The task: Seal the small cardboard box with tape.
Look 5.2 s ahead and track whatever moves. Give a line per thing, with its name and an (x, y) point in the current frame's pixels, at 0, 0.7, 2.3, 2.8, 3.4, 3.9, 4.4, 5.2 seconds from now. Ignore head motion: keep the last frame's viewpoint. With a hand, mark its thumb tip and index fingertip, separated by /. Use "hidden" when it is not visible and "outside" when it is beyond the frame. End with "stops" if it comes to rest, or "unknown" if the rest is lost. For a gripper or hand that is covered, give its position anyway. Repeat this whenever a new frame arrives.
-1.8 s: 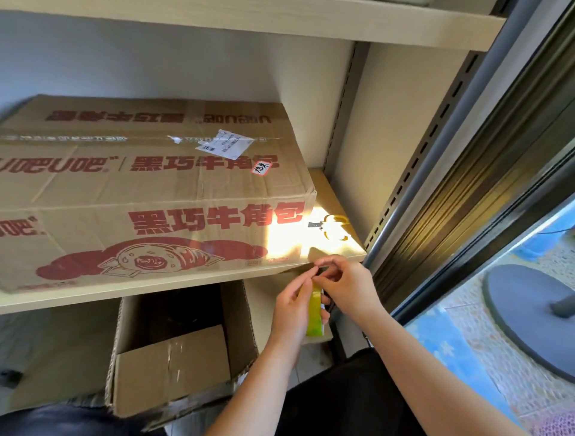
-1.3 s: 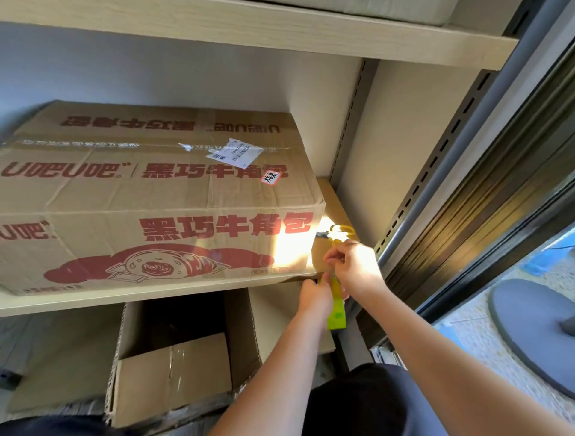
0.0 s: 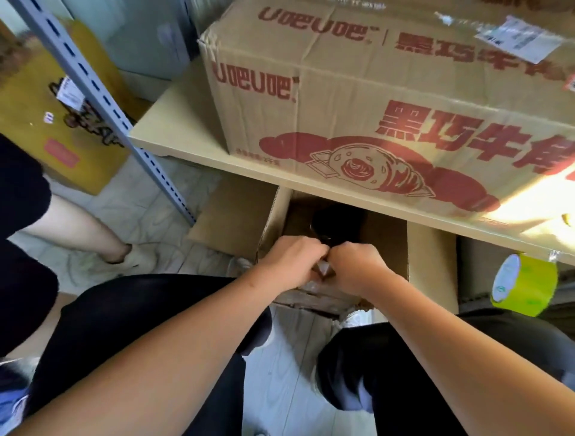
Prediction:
yellow-green tape roll: (524, 284) (524, 284) (524, 284) (523, 295) (396, 313) (291, 349) (298, 357) (292, 345)
left hand: (323, 272)/(322, 257) (280, 275)/(304, 275) (377, 317)/(369, 324) (543, 254)/(518, 265) (419, 300)/(412, 304) (292, 314)/(287, 328) (295, 314)/(292, 323) (302, 325)/(292, 315)
right hand: (315, 273)/(328, 261) (317, 284)/(310, 284) (495, 263)/(481, 277) (537, 240)/(529, 251) (399, 258)/(381, 273) (290, 269)/(283, 276) (300, 261)/(294, 265) (301, 266)/(307, 268)

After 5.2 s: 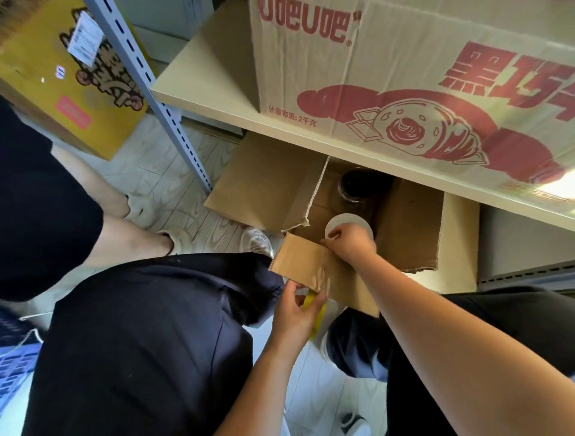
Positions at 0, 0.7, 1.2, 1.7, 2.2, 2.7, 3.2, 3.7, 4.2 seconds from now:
yellow-green tape roll: (314, 313) (324, 278) (354, 262) (348, 256) (343, 250) (333, 278) (322, 274) (314, 284) (312, 280)
small brown cardboard box: (358, 229) (365, 223) (372, 225) (358, 229) (358, 227) (355, 218) stops
yellow-handled scissors: hidden hidden hidden outside outside (369, 294) (370, 268) (345, 281) (335, 271)
left hand: (327, 294)/(317, 283) (346, 271)/(317, 247) (363, 243)/(348, 248) (353, 248)/(319, 240) (343, 246)/(343, 251) (348, 256)/(330, 243) (338, 250)/(337, 247) (319, 266)/(327, 258) (322, 259)/(325, 252)
right hand: (324, 237)/(329, 240) (321, 253)/(321, 236) (346, 227)/(356, 235) outside outside (356, 301)/(370, 307) (354, 265)/(373, 281) (328, 283)/(352, 279) (319, 273)/(333, 273)

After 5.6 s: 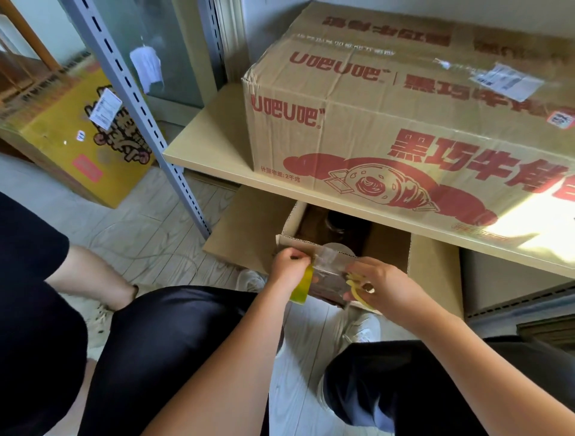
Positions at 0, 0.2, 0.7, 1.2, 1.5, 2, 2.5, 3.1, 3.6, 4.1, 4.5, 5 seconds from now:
yellow-green tape roll: (302, 284) (303, 282) (298, 286) (281, 242) (274, 203) (244, 174) (210, 190) (216, 199) (211, 195) stops
small brown cardboard box: (346, 254) (346, 254) (346, 254) (346, 254) (346, 254) (346, 254) (346, 254) (346, 254) (336, 257) (338, 257) (339, 271) (341, 286)
yellow-handled scissors: (354, 286) (333, 245) (321, 249) (299, 225) (307, 181) (415, 83) stops
left hand: (311, 259)/(310, 260) (306, 261)/(308, 260) (303, 264)/(305, 262) (266, 181)/(272, 196) (259, 125)/(273, 148) (236, 162)/(245, 135) (206, 176)/(199, 154) (210, 168)/(206, 179) (307, 240)/(283, 256) (309, 262)/(314, 270) (317, 298)/(290, 293) (308, 299)/(302, 270)
right hand: (347, 295)/(343, 277) (344, 263)/(344, 241) (338, 268)/(332, 252) (294, 218)/(279, 195) (315, 191)/(299, 149) (313, 82)/(320, 75) (218, 162)/(216, 166) (211, 153)/(223, 128) (326, 264)/(333, 242) (337, 271)/(342, 273) (349, 304)/(373, 311) (351, 299)/(366, 263)

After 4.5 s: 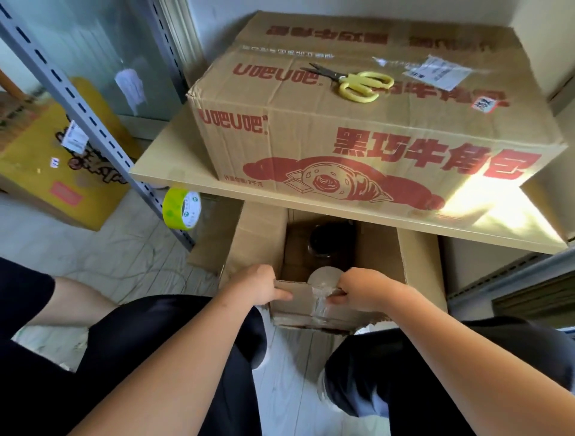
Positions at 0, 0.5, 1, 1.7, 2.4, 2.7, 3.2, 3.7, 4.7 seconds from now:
yellow-green tape roll: (181, 208) (181, 208) (181, 208) (181, 208) (181, 208) (181, 208) (181, 208) (181, 208) (171, 219)
small brown cardboard box: (319, 268) (324, 283) (326, 290) (317, 293) (315, 292) (315, 296) (316, 304) (302, 304) (272, 277)
left hand: (293, 296)/(266, 295) (288, 299)/(281, 271) (288, 352)/(305, 297) (249, 273)/(214, 238) (277, 283)/(276, 250) (302, 311)/(300, 275) (304, 314)/(269, 292) (293, 300)/(241, 284) (170, 184)/(174, 196)
right hand: (325, 300)/(348, 303) (329, 294)/(342, 258) (348, 213)/(349, 217) (357, 289)/(358, 269) (329, 284)/(328, 271) (320, 285)/(319, 256) (328, 294)/(355, 292) (313, 291)/(358, 281) (175, 185)/(176, 197)

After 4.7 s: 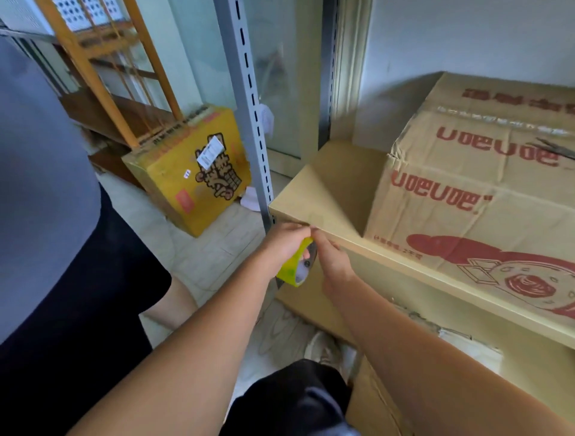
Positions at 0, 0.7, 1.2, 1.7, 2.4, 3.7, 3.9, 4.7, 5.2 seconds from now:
yellow-green tape roll: (297, 263) (445, 425) (438, 383) (441, 397) outside outside outside (420, 430) outside
small brown cardboard box: (418, 378) (428, 428) (411, 410) (416, 410) (403, 378) (403, 372) (409, 369) (433, 341) (433, 343)
yellow-handled scissors: (557, 148) (557, 148) (557, 148) (557, 148) (557, 148) (557, 148) (557, 148) (557, 148) (568, 171)
left hand: (310, 229)/(313, 242) (458, 373)/(442, 405) (441, 361)/(448, 390) (442, 361)/(453, 388) (412, 433)/outside outside outside (437, 405)/(420, 399) outside
right hand: (312, 230)/(311, 243) (451, 316)/(446, 321) (424, 309)/(432, 320) (410, 318)/(418, 325) (414, 294)/(420, 306) (401, 317)/(418, 296) (391, 383)/(404, 342) (428, 380)/(432, 338) outside

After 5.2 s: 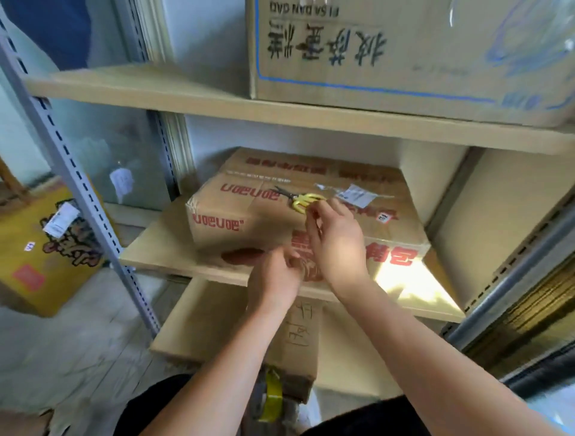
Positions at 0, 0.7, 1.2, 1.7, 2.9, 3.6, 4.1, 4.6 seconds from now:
yellow-green tape roll: (269, 396) (268, 387) (267, 412) (267, 417) (250, 398) (381, 358) (432, 339) (421, 336)
small brown cardboard box: (286, 342) (286, 342) (286, 342) (286, 342) (279, 331) stops
yellow-handled scissors: (301, 200) (272, 336) (276, 335) (291, 397) (302, 342) stops
left hand: (296, 258)/(301, 263) (279, 382)/(259, 381) (275, 393)/(275, 393) (271, 396)/(275, 396) (249, 380)/(254, 383) (373, 332)/(367, 320) (419, 313)/(416, 320) (289, 336)/(290, 327)
right hand: (314, 217)/(312, 215) (268, 344)/(280, 333) (268, 340)/(274, 336) (278, 392)/(305, 401) (283, 369)/(279, 343) (386, 319)/(379, 318) (413, 289)/(441, 273) (378, 340)/(372, 342)

